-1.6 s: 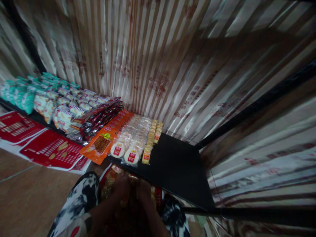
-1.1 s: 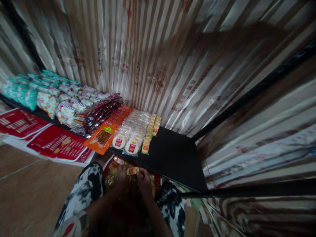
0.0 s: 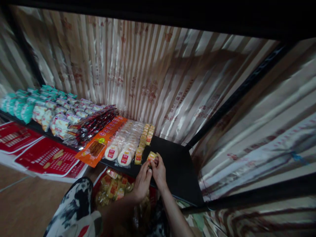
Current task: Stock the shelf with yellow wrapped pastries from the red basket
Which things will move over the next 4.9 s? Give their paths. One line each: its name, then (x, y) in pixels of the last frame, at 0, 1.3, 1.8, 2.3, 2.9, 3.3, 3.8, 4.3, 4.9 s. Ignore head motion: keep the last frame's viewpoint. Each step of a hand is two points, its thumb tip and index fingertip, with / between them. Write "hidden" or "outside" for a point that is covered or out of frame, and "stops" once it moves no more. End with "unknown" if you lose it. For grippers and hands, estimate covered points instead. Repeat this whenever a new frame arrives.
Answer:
yellow wrapped pastry: (152, 157) (149, 142) stops
yellow wrapped pastry: hidden hidden hidden hidden hidden hidden hidden (118, 201) (135, 187)
left hand: (150, 170)/(151, 163) (154, 148)/(154, 143) unknown
right hand: (153, 160)/(156, 153) (151, 148)/(150, 144) unknown

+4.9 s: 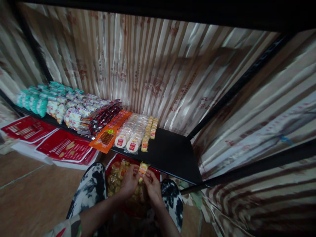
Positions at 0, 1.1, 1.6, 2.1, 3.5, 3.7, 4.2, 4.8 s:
yellow wrapped pastry: (143, 169) (154, 138) stops
yellow wrapped pastry: hidden hidden hidden hidden hidden hidden (146, 163) (156, 144)
right hand: (143, 174)/(143, 171) (155, 140)/(156, 138) (154, 140)/(155, 135) (156, 143)/(156, 138) (133, 180)/(130, 176) (133, 179)/(131, 175) (145, 170)/(144, 165) (156, 148)/(157, 147)

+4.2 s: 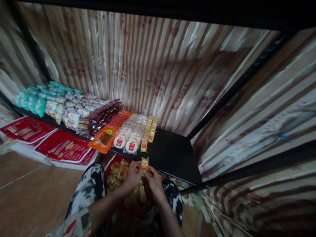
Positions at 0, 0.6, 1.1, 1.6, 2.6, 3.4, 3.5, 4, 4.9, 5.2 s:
yellow wrapped pastry: (145, 164) (155, 144) (152, 140) stops
yellow wrapped pastry: hidden hidden hidden hidden hidden hidden hidden hidden (125, 176) (132, 169)
left hand: (140, 169)/(142, 163) (155, 155)/(155, 148) (154, 148)/(152, 143) (153, 149)/(153, 144) (148, 157)/(149, 150) (144, 167)/(149, 165) (141, 174)/(146, 173) (123, 178)/(124, 171) (122, 174)/(122, 168) (128, 173)/(129, 166)
right hand: (144, 170)/(144, 166) (156, 149)/(156, 148) (153, 143)/(154, 141) (153, 142)/(154, 141) (153, 142)/(153, 142) (152, 160)/(151, 158) (149, 169)/(148, 167) (134, 176)/(130, 172) (128, 175)/(126, 170) (132, 176)/(131, 171)

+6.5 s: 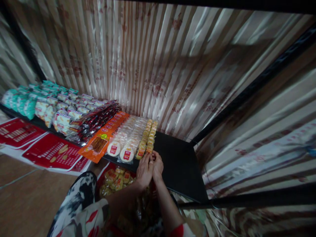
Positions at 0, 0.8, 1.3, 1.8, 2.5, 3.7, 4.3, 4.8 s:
yellow wrapped pastry: hidden hidden hidden (124, 216) (139, 182) (146, 171) (148, 154) (147, 154)
left hand: (150, 162)/(150, 154) (148, 166)/(150, 159) (124, 210)/(126, 210) (117, 217)/(122, 212) (133, 182)/(134, 174) (141, 177)/(142, 171) (143, 170)/(148, 160) (144, 170)/(147, 159)
right hand: (151, 156)/(151, 152) (152, 159)/(152, 155) (134, 208)/(132, 208) (132, 222)/(131, 222) (145, 186)/(146, 179) (148, 172)/(152, 164) (150, 157)/(152, 149) (149, 157)/(150, 155)

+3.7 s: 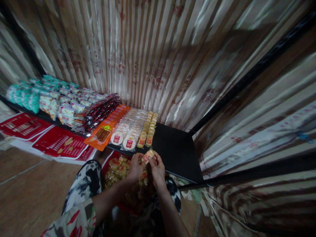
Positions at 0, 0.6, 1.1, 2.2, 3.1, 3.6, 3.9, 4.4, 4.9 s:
yellow wrapped pastry: (148, 157) (149, 143) stops
yellow wrapped pastry: hidden hidden hidden hidden (135, 178) (136, 174) (135, 173) (138, 173) (145, 160)
left hand: (143, 162)/(144, 157) (145, 156)/(149, 148) (146, 156)/(149, 147) (130, 185)/(132, 182) (129, 179)/(131, 178) (129, 180)/(132, 171) (131, 178)/(131, 176) (135, 182)/(133, 182) (139, 171)/(138, 169)
right hand: (150, 157)/(153, 151) (151, 144)/(153, 138) (150, 145)/(151, 144) (136, 184)/(134, 179) (135, 185)/(134, 175) (140, 178)/(140, 175) (142, 173)/(139, 177) (141, 177)/(142, 172) (145, 164)/(146, 159)

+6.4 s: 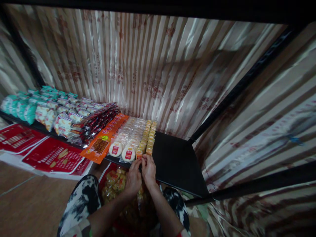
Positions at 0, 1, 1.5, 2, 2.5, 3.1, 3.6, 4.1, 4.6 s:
yellow wrapped pastry: hidden hidden (139, 202) (138, 187) (139, 193) (145, 185) (149, 160) stops
left hand: (138, 173)/(143, 161) (129, 199)/(133, 190) (137, 192)/(137, 186) (131, 189)/(133, 188) (132, 187)/(137, 185) (142, 175)/(145, 170) (142, 173)/(145, 163) (139, 171)/(142, 161) (138, 172)/(143, 162)
right hand: (144, 159)/(141, 157) (147, 193)/(146, 187) (146, 192)/(144, 186) (145, 191)/(146, 181) (145, 196)/(144, 191) (146, 191)/(145, 183) (151, 165)/(151, 162) (150, 162)/(152, 158) (149, 161)/(150, 160)

